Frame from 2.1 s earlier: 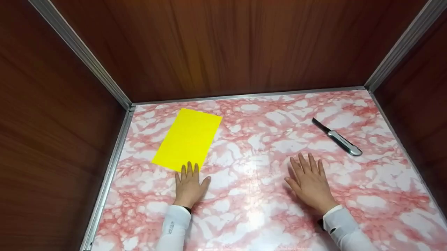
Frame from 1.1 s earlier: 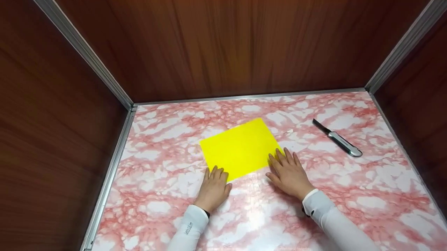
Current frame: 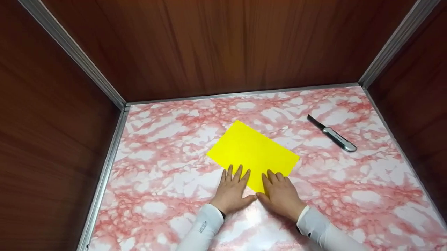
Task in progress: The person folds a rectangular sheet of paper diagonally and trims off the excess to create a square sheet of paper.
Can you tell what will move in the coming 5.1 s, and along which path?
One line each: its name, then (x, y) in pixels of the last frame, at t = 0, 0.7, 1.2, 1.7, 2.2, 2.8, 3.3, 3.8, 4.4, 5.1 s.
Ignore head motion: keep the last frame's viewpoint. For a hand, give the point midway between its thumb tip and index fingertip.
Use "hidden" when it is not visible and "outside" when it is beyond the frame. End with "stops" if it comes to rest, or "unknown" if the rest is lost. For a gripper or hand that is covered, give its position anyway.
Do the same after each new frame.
right hand: (263, 181) (283, 175) (273, 182) (270, 182) (271, 178) (282, 171) (293, 166) (295, 165) (295, 167) (296, 169)

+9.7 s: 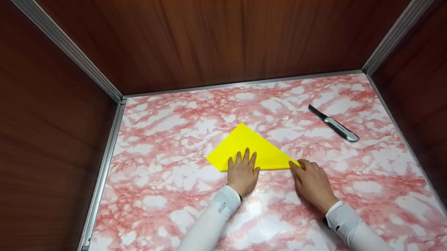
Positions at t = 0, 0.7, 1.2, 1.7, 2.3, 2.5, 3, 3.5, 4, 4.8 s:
right hand: (294, 166) (293, 165) (294, 165) (293, 166) (293, 166) (293, 166) (293, 166) (293, 166) (293, 166) (263, 175)

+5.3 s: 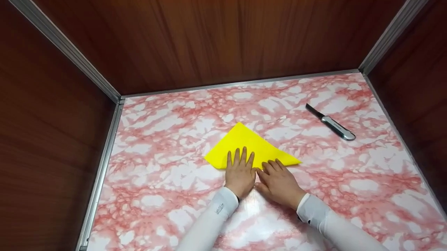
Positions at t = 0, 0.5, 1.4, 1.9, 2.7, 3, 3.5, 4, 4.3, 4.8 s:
yellow sheet of paper: (247, 146) (246, 149) (246, 149) (246, 150) (245, 149) (246, 149) (246, 150) (246, 150) (245, 150) (259, 153)
left hand: (258, 159) (260, 174) stops
right hand: (260, 175) (263, 173) (262, 173) (262, 174) (276, 172) (300, 169) (305, 171) (304, 171) (304, 171) (287, 149)

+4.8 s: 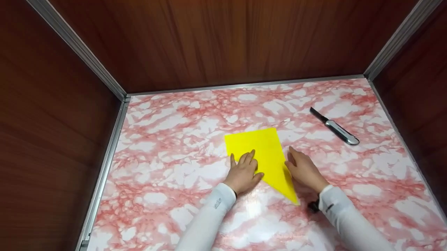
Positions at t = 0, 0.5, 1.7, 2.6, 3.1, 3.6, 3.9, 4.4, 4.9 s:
yellow sheet of paper: (262, 154) (264, 155) (264, 155) (271, 146) (270, 142) (267, 135) (266, 134) (268, 135) (270, 138)
left hand: (262, 171) (264, 172) (263, 171) (245, 147) (244, 142) (236, 137) stops
right hand: (291, 151) (288, 144) (286, 140) (291, 136) (293, 133) (293, 126) (294, 125) (298, 123) (298, 126)

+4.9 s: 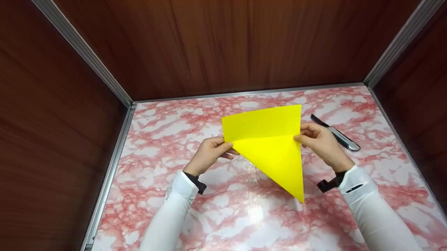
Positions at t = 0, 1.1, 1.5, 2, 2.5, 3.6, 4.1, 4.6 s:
yellow sheet of paper: (270, 142) (274, 155) (274, 153) (279, 162) (278, 162) (266, 158) (261, 156) (260, 155)
right hand: (298, 131) (298, 136) (297, 135) (300, 135) (299, 136) (290, 134) (289, 140) (289, 141)

